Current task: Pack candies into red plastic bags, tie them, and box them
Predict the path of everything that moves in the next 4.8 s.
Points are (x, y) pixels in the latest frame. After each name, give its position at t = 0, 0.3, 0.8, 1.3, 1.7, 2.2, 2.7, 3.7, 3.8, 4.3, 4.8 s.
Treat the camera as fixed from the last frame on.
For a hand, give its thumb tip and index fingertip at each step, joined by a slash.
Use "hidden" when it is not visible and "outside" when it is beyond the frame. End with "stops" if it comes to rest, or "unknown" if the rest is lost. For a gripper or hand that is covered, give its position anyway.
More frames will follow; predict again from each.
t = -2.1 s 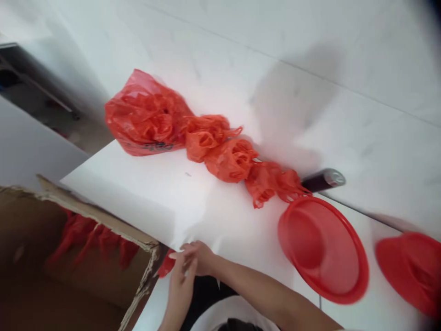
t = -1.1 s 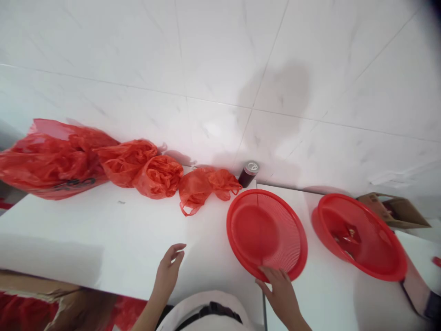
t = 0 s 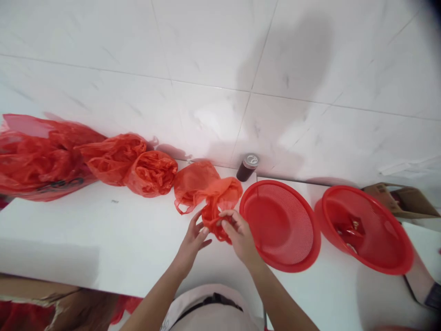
red plastic colander: (365, 229) (365, 229) (365, 229) (365, 229) (365, 229) (365, 229) (365, 229) (386, 226) (397, 226) (259, 223) (253, 236)
red plastic bag: (223, 200) (240, 207) (241, 239) (232, 245) (230, 242) (231, 265) (215, 230) (248, 272) (254, 270) (231, 281) (174, 261)
small crumpled red plastic bag: (210, 219) (195, 241) (208, 192) (208, 192) (208, 192) (208, 192) hidden hidden hidden hidden hidden
left hand: (207, 226)/(204, 212) (191, 242)/(188, 242) (219, 246)/(213, 223) (187, 256)/(190, 252) (193, 253)/(190, 239) (206, 262)/(206, 261) unknown
right hand: (223, 221)/(220, 217) (247, 239)/(243, 238) (259, 264)/(254, 270) (294, 252)/(294, 246) (289, 257)/(289, 252) (273, 257)/(269, 247) (245, 280)/(237, 274) (372, 254)/(377, 256) (382, 263)/(387, 264) (297, 301)/(292, 287) (267, 288)/(261, 279)

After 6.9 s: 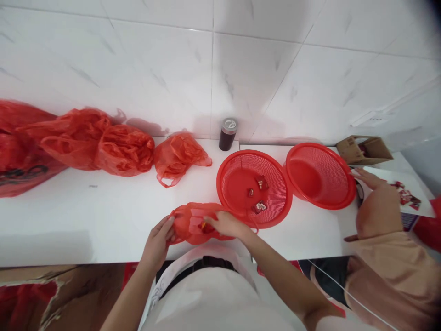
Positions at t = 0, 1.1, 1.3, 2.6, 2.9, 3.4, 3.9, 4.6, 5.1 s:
red plastic bag: (203, 223) (196, 222) (193, 228) (174, 254) (172, 258) (174, 271) (173, 266) (176, 255) (178, 250)
handful of wrapped candies: (205, 225) (196, 228) (193, 229) (178, 249) (172, 253) hidden hidden hidden hidden
red wrapped candies: (258, 187) (203, 216) hidden hidden hidden hidden hidden hidden hidden
red wrapped candy: (260, 207) (260, 207) (236, 194) hidden hidden hidden hidden hidden hidden
left hand: (176, 216)/(178, 224) (167, 227)/(170, 218) (165, 230)/(166, 219) (116, 277)/(115, 276) (114, 279)/(114, 273) (183, 265)/(190, 273) (179, 266)/(192, 266) (164, 253)/(177, 234) (139, 254)/(161, 256)
right hand: (205, 218)/(205, 215) (201, 222)/(201, 214) (231, 199)/(230, 192) (229, 224)/(226, 214) (229, 231)/(229, 226) (168, 290)/(161, 280) (182, 249)/(168, 244) (195, 227)/(192, 235) (209, 216)/(205, 219)

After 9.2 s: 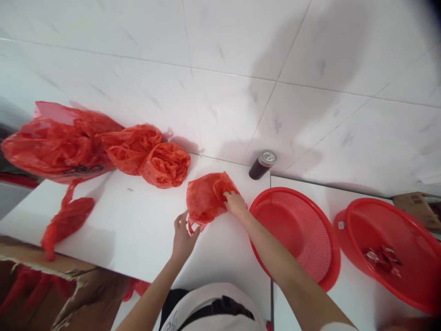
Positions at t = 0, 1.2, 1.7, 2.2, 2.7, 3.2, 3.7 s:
red plastic bag: (210, 197) (238, 234) (247, 254) (246, 270) (203, 295) (209, 230) (193, 270)
left hand: (199, 226)/(192, 212) (187, 236)/(187, 232) (209, 264)/(209, 252) (211, 272)/(211, 260) (200, 279)/(196, 268) (148, 256)/(155, 231) (165, 265)/(159, 234)
right hand: (225, 201)/(222, 195) (289, 241)/(294, 238) (287, 256)/(294, 249) (287, 252)/(292, 251) (226, 277)/(219, 273) (269, 247)/(255, 235) (324, 258)/(318, 240)

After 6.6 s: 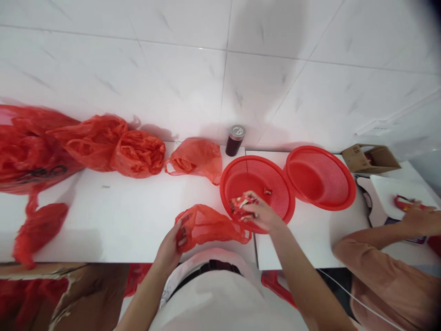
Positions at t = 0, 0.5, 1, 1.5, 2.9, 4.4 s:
red plastic bag: (209, 228) (198, 231) (195, 234) (198, 233) (191, 253) (182, 270)
handful of wrapped candies: (243, 207) (201, 228) (183, 239) (187, 234) hidden hidden
left hand: (183, 218)/(191, 214) (169, 223)/(176, 234) (169, 229)/(177, 236) (173, 238)/(172, 234) (123, 282)/(127, 281) (176, 267)/(191, 263)
right hand: (240, 206)/(242, 202) (209, 232)/(200, 222) (203, 225)/(202, 215) (252, 193)/(253, 182) (237, 229)/(234, 225) (187, 246)/(174, 237)

